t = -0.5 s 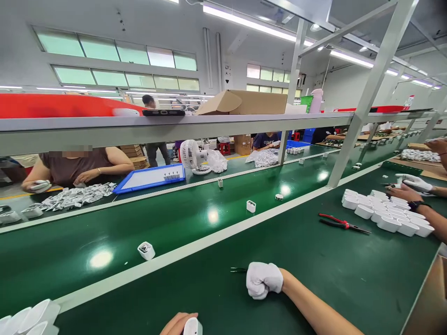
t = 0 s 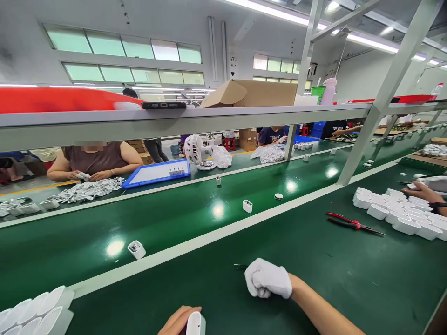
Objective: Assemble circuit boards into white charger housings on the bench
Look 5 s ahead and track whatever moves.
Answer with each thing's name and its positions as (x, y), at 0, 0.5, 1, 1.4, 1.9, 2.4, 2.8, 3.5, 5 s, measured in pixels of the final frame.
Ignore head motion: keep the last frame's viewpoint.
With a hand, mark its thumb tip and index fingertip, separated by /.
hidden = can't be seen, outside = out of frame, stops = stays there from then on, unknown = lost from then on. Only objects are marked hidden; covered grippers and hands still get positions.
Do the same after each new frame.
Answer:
white charger housing: hidden (194, 334) outside outside (187, 333) outside outside outside outside
small circuit board with white pad: (279, 195) (279, 195) (251, 213) (227, 228) (194, 309) outside outside outside hidden
black tweezers: (246, 267) (262, 255) (289, 255) stops
right hand: (252, 284)/(254, 291) (267, 258)/(263, 257) (257, 208)/(263, 206) (237, 218)/(240, 216) (237, 285)/(231, 255) (227, 332)/(224, 307) outside outside/(209, 334) unknown

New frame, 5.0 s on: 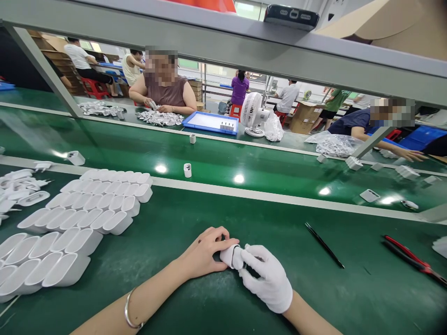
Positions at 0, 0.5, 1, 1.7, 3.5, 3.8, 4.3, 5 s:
white charger housing: (229, 255) (227, 258) (226, 266) (236, 267) (242, 278) stops
white charger housing: hidden hidden hidden hidden hidden hidden (205, 213) (197, 224)
left hand: (223, 258)/(238, 245) (225, 259)/(239, 245) (228, 262)/(240, 247) (233, 269)/(242, 250) (148, 197)/(150, 188) (157, 197)/(153, 192) (198, 220)/(208, 213) (201, 229)/(196, 231)

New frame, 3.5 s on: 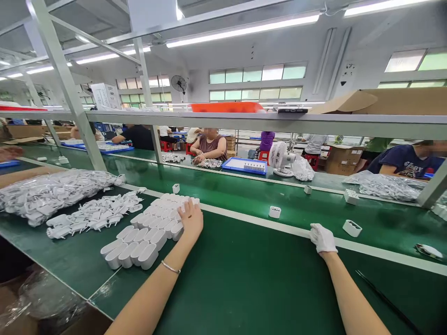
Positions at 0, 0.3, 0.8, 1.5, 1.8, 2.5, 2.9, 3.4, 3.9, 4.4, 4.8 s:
white charger housing: hidden hidden (241, 233) (234, 241) (234, 242) (235, 236) (240, 234) (248, 246) (262, 264) (260, 270) (262, 274)
small circuit board with white pad: (429, 251) (429, 251) (429, 251) (429, 251) (429, 251) (429, 251) (339, 227) (286, 273) (294, 284) (290, 283) (288, 282)
left hand: (201, 213)/(202, 207) (205, 215)/(203, 211) (235, 240)/(243, 234) (238, 248)/(233, 248) (238, 247)/(234, 249) (240, 243)/(239, 239) (243, 243)/(243, 230) (242, 250)/(256, 236) (260, 278)/(268, 258) (256, 273)/(268, 261) (259, 274)/(272, 262)

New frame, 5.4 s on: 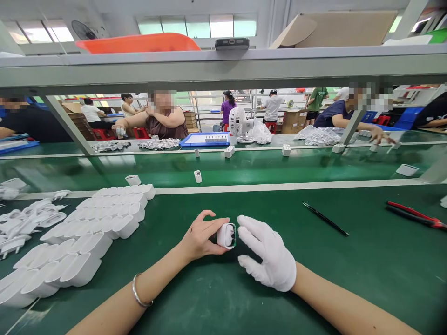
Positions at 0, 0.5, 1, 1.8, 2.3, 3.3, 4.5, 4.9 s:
white charger housing: (226, 235) (226, 236) (223, 232) (227, 238) (228, 240) (227, 240) (259, 180) (249, 179)
small circuit board with white pad: (230, 235) (226, 236) (222, 230) (226, 237) (227, 237) (226, 241) hidden hidden
black tweezers: (326, 220) (326, 220) (304, 208) (248, 223) (246, 228) (262, 218) (266, 226) (266, 226)
left hand: (229, 241)/(232, 220) (226, 247)/(234, 223) (220, 242)/(233, 219) (232, 249)/(231, 242) (233, 251)/(232, 246) (230, 249)/(237, 235) (223, 235)/(226, 221) (224, 233)/(226, 221)
right hand: (241, 256)/(234, 232) (276, 209)/(274, 204) (309, 219)/(308, 219) (259, 222)/(252, 224) (259, 228)/(246, 229) (267, 217)/(261, 221) (272, 182)/(272, 175) (283, 175)/(281, 176)

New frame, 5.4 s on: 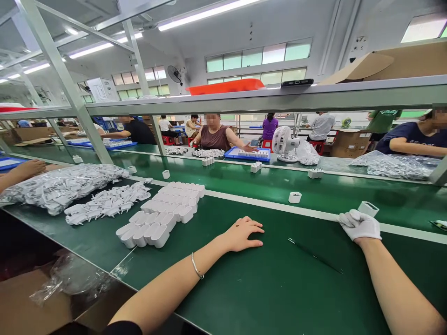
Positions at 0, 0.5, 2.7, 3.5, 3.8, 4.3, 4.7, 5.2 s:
white charger housing: hidden hidden hidden (255, 223) (258, 227) (262, 239) stops
small circuit board with white pad: (440, 225) (440, 225) (440, 225) (290, 212) (270, 245) (283, 235) (283, 235) (288, 235)
left hand: (265, 247)/(267, 234) (264, 246)/(267, 235) (243, 218)/(243, 202) (256, 234)/(260, 213) (257, 238)/(265, 218) (261, 247)/(272, 231) stops
right hand: (352, 212)/(361, 220) (352, 212)/(363, 221) (370, 209)/(377, 211) (295, 219)/(292, 210) (273, 271)/(266, 252) (279, 249)/(281, 239) (281, 250)/(275, 251) (281, 251)/(275, 251)

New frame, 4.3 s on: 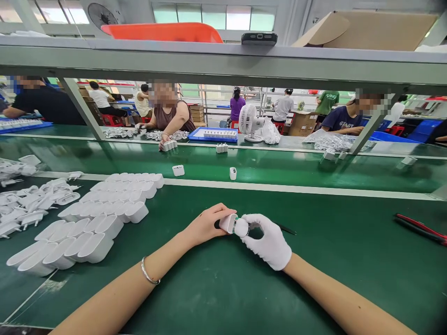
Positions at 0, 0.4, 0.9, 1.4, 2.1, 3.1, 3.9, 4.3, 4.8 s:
white charger housing: (228, 223) (230, 225) (229, 223) (229, 225) (239, 236) stops
small circuit board with white pad: (241, 227) (239, 227) (242, 227) (240, 227) (243, 238) (235, 234) stops
black tweezers: (281, 228) (281, 228) (281, 228) (281, 228) (281, 228) (251, 226) (255, 233) stops
left hand: (227, 231)/(237, 214) (228, 230)/(239, 217) (228, 229)/(237, 214) (229, 230)/(238, 216) (240, 243)/(248, 223) (231, 241)/(248, 227) (230, 241)/(246, 229) (235, 241)/(250, 230) (234, 239)/(250, 228)
right hand: (244, 231)/(245, 221) (245, 232)/(239, 234) (245, 232)/(240, 235) (243, 232)/(238, 234) (239, 228)/(236, 231) (262, 236)/(249, 234) (267, 238)/(256, 239) (257, 241)/(247, 239) (257, 237)/(249, 237)

